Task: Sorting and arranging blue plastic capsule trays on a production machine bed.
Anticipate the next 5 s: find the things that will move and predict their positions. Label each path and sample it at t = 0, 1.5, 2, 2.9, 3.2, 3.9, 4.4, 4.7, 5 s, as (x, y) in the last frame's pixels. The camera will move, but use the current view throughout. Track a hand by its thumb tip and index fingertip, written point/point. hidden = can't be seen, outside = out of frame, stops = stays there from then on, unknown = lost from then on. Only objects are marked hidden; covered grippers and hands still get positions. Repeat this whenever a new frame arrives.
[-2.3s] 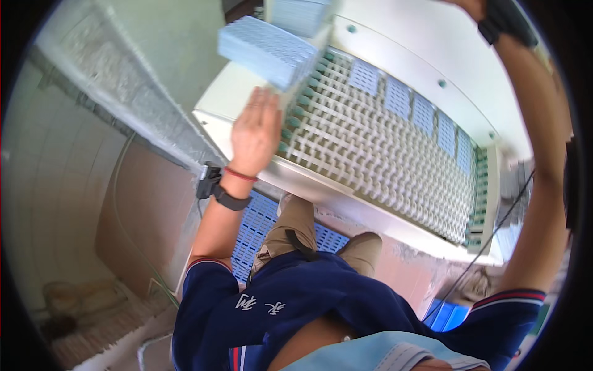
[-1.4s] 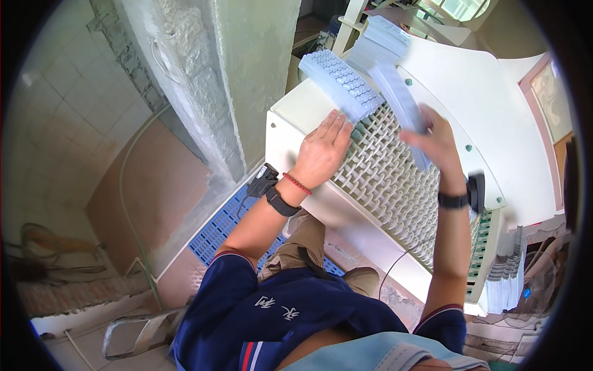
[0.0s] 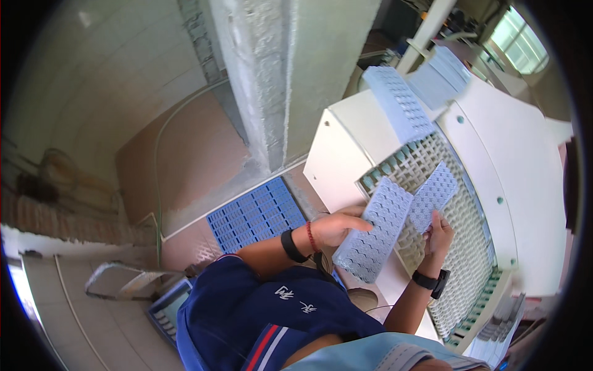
stack of light blue trays: (373, 229) (372, 229) (378, 237) (376, 234) (360, 227) (365, 228) (382, 237) stops
light blue perforated tray: (433, 197) (462, 168) stops
light blue perforated tray: hidden (484, 253) (496, 252) stops
light blue perforated tray: hidden hidden (481, 279) (499, 269) stops
light blue perforated tray: hidden hidden hidden (426, 245) (437, 233) (466, 192) stops
light blue perforated tray: hidden hidden hidden hidden hidden (434, 230) (476, 215) stops
light blue perforated tray: hidden hidden hidden hidden hidden hidden (451, 253) (479, 236) (479, 236)
light blue perforated tray: hidden hidden hidden hidden hidden hidden hidden (454, 281) (484, 255)
left hand: (370, 225)/(387, 216) (370, 229)/(378, 226) (370, 229)/(384, 228) (373, 234)/(381, 227) (351, 219)/(365, 216) (359, 221)/(370, 216) (380, 225)/(387, 224) (374, 227)/(382, 225) (374, 226)/(383, 225)
right hand: (436, 211)/(429, 214) (463, 271)/(458, 276) (463, 285)/(465, 287) (388, 259)/(383, 261) (420, 249)/(415, 250) (427, 247)/(422, 252) (438, 265)/(432, 268) (454, 291)/(454, 292) (434, 255)/(441, 250)

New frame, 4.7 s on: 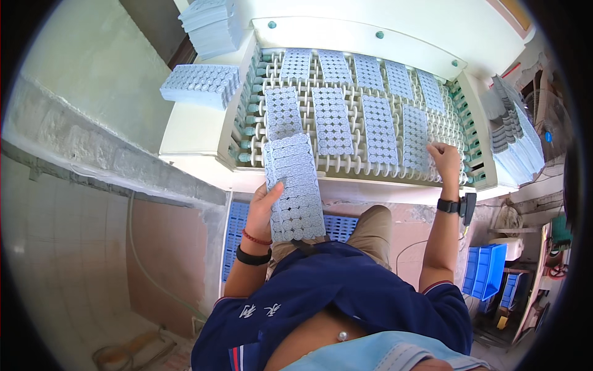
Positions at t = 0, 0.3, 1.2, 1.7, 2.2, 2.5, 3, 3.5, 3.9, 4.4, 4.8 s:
stack of light blue trays: (294, 188) (294, 187) (288, 179) (316, 176) (298, 184) (298, 186) (275, 196) (279, 195) (277, 186) (279, 190) (276, 196)
light blue perforated tray: (415, 139) (406, 96) stops
light blue perforated tray: hidden hidden hidden hidden (449, 116) (432, 102) stops
light blue perforated tray: hidden hidden hidden hidden hidden hidden (328, 140) (292, 118) stops
light blue perforated tray: hidden hidden hidden hidden hidden hidden hidden hidden (329, 138) (339, 128) (339, 114)
light blue perforated tray: hidden hidden hidden hidden hidden hidden hidden hidden hidden (384, 135) (383, 101)
left hand: (280, 186)/(289, 175) (279, 185)/(289, 175) (276, 177)/(284, 169) (304, 171)/(314, 166) (278, 176)/(296, 170) (282, 182)/(295, 175) (255, 194)/(273, 182) (266, 196)/(274, 183) (272, 185)/(277, 175) (272, 187)/(280, 179) (270, 196)/(276, 186)
right hand: (428, 145)/(431, 145) (366, 143)/(368, 133) (326, 178)/(325, 178) (355, 187)/(355, 189) (453, 129)/(453, 130) (415, 134)/(417, 132) (352, 157)/(350, 163) (313, 165)/(315, 170) (345, 144)/(346, 150) (381, 143)/(392, 136) (324, 136)/(333, 119)

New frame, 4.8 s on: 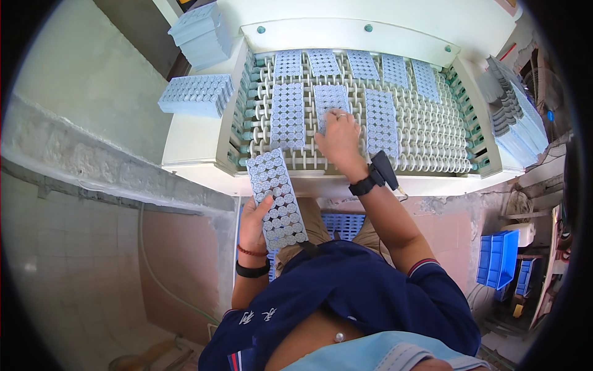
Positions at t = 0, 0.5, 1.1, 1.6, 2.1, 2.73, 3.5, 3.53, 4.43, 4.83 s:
stack of light blue trays: (276, 198) (281, 196) (280, 197) (278, 198) (276, 200) (308, 163) (292, 177) (292, 177) (286, 192) (286, 201)
light blue perforated tray: (332, 111) (354, 94) (319, 99) (316, 97) (312, 61) stops
light blue perforated tray: hidden hidden hidden hidden (337, 76) (396, 86) (394, 69) (383, 63) stops
light blue perforated tray: hidden hidden hidden hidden hidden hidden hidden hidden (288, 130) (288, 104)
right hand: (320, 135)/(327, 117) (348, 116)/(358, 98) (310, 124)/(317, 104) (314, 115)/(320, 97) (332, 101)/(340, 80) (352, 157)/(355, 155) (381, 89)/(383, 81) (375, 90)/(377, 82) (313, 130)/(315, 136) (337, 114)/(338, 118)

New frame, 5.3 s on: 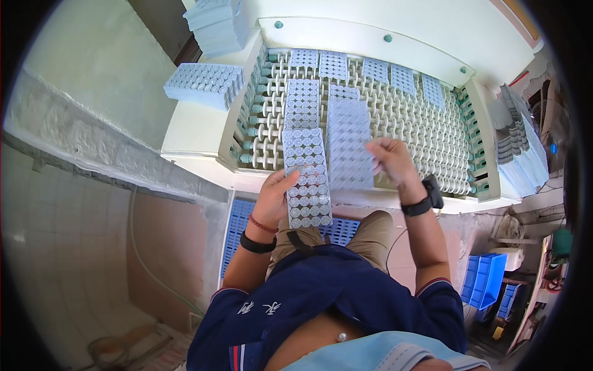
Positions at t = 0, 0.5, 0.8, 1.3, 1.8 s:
light blue perforated tray: (350, 145) (386, 112) stops
light blue perforated tray: hidden (419, 131) (416, 119) stops
light blue perforated tray: hidden hidden (328, 172) (448, 132) (435, 128)
left hand: (296, 173)/(309, 166) (289, 173)/(309, 170) (310, 166)/(328, 160) (284, 172)/(300, 164) (260, 158)/(292, 141)
right hand: (368, 146)/(365, 150) (432, 134)/(434, 135) (356, 182)/(354, 178) (456, 149)/(462, 146) (399, 176)/(402, 141)

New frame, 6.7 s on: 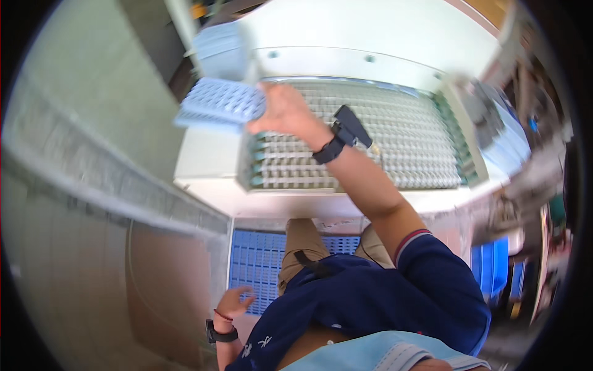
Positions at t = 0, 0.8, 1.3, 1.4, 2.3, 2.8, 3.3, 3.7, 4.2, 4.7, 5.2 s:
stack of light blue trays: (223, 99) (322, 168) (298, 188) (293, 193) (285, 189) (305, 185) (300, 194) (302, 197) (303, 201) (296, 203) (296, 203)
light blue perforated tray: hidden hidden (348, 140) (325, 142) (297, 90) stops
light blue perforated tray: hidden hidden hidden hidden (336, 145) (333, 92) stops
light blue perforated tray: hidden hidden hidden hidden hidden (347, 148) (389, 137) (372, 131) (372, 118) (379, 114) (376, 100)
light blue perforated tray: hidden hidden hidden hidden hidden hidden hidden (402, 129) (394, 100) stops
light blue perforated tray: hidden hidden hidden hidden hidden hidden hidden hidden hidden (376, 105) (429, 118)
left hand: (251, 289)/(249, 277) (318, 169)/(317, 157) (281, 190)/(289, 176) (276, 198)/(284, 182) (269, 187)/(275, 179) (295, 177)/(300, 171) (292, 188)/(296, 181) unknown
right hand: (252, 129)/(259, 97) (345, 185)/(352, 167) (357, 154)/(355, 158) (338, 154)/(337, 158) (349, 154)/(353, 156) (367, 153)/(364, 158) (402, 141)/(400, 147) (408, 134)/(409, 141) (359, 132)/(370, 121) (363, 122)/(372, 105) (423, 130)/(431, 120)

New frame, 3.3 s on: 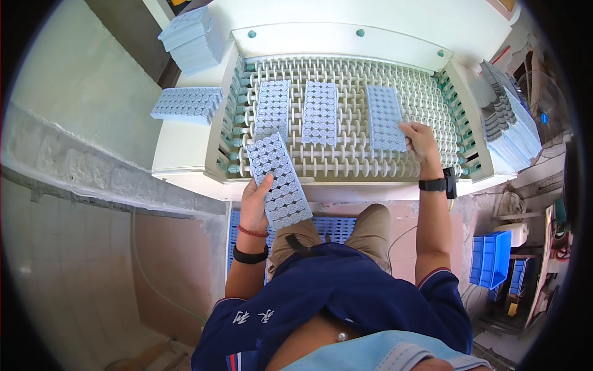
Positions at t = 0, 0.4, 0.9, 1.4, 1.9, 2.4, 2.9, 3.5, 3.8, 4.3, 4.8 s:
stack of light blue trays: (280, 182) (281, 185) (282, 190) (276, 191) (273, 192) (288, 175) (253, 201) (271, 185) (282, 180) (276, 186) (278, 190)
light blue perforated tray: (385, 119) (367, 112) (364, 98) (366, 95) (352, 80) stops
light blue perforated tray: hidden (395, 112) (383, 79) stops
light blue perforated tray: hidden hidden hidden (364, 85) (431, 100) (415, 95) stops
light blue perforated tray: hidden hidden hidden hidden hidden (299, 170) (287, 140) (271, 119) stops
light blue perforated tray: hidden hidden hidden hidden hidden hidden hidden (313, 137) (317, 120) stops
light blue perforated tray: hidden hidden hidden hidden hidden hidden hidden hidden (305, 166) (368, 125) (363, 110)
right hand: (399, 124)/(397, 131) (407, 117)/(408, 124) (351, 113)/(364, 101) (356, 102)/(366, 84) (426, 113)/(435, 102) (324, 178)/(326, 182) (310, 148)/(311, 154) (338, 150)/(343, 149) (329, 170)/(329, 175) (416, 133)/(418, 139) (351, 131)/(363, 117)

